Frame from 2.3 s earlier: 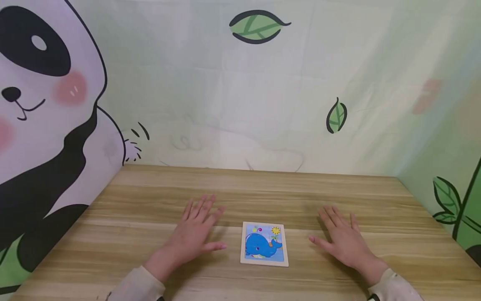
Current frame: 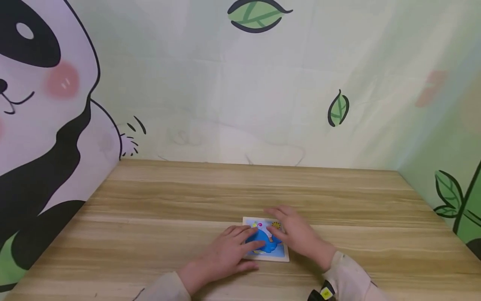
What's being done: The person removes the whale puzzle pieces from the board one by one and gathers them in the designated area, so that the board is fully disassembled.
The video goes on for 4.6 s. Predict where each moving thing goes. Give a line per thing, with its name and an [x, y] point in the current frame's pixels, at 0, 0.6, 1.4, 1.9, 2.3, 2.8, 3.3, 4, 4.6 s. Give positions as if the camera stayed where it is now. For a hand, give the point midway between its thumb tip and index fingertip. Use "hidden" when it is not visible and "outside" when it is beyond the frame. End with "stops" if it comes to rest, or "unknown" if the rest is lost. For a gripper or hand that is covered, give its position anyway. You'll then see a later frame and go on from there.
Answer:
pale blue corner puzzle piece: [251, 223] [251, 223] [251, 223] [251, 224] [251, 224] [251, 225] [251, 224] [252, 223] [260, 218]
right hand: [261, 213] [256, 216] [251, 218] [251, 219] [251, 218] [251, 219] [251, 218] [250, 212] [257, 208]

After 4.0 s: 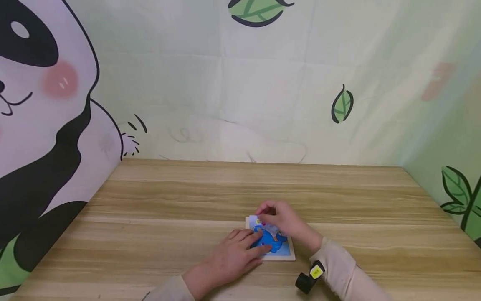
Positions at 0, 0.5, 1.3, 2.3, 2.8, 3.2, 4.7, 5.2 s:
pale blue corner puzzle piece: [256, 222] [263, 217] [284, 213] [300, 221] [303, 221] stops
right hand: [253, 211] [260, 206] [281, 203] [294, 208] [297, 210] [297, 210] [294, 205] [281, 205]

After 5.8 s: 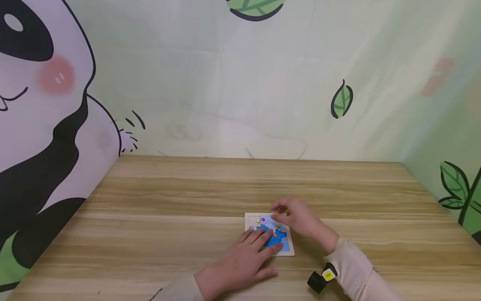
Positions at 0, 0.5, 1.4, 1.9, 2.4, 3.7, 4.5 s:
puzzle piece with magenta dot: [265, 220] [265, 220] [266, 220] [268, 218] [269, 219] [292, 207] [308, 208]
right hand: [267, 209] [261, 213] [263, 212] [264, 210] [264, 210] [285, 198] [298, 198]

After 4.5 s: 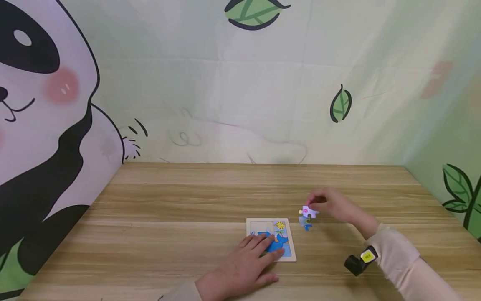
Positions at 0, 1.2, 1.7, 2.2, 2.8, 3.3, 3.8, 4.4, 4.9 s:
puzzle piece with magenta dot: [309, 212] [321, 221] stops
right hand: [299, 202] [309, 209] [308, 211] [308, 211] [303, 206] [291, 207] [281, 208] [273, 215] [273, 217]

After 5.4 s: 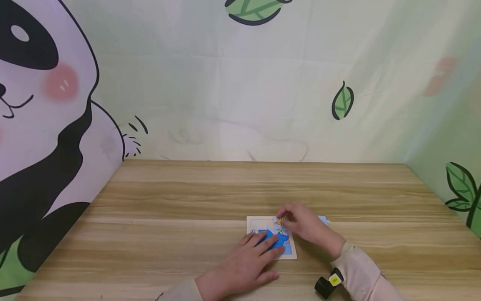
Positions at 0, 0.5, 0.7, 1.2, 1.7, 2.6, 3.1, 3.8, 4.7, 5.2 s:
puzzle piece with yellow sun: [280, 223] [282, 223] [282, 224] [284, 222] [295, 216] [316, 210] [324, 213] [333, 219] [338, 223] [336, 224]
right hand: [273, 214] [274, 213] [274, 212] [277, 210] [286, 205] [306, 199] [313, 201] [321, 206] [324, 212] [323, 212]

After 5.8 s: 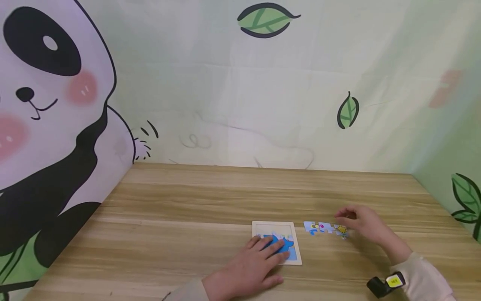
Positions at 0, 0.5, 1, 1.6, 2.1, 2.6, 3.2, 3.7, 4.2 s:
right hand: [325, 214] [314, 210] [299, 217] [284, 225] stops

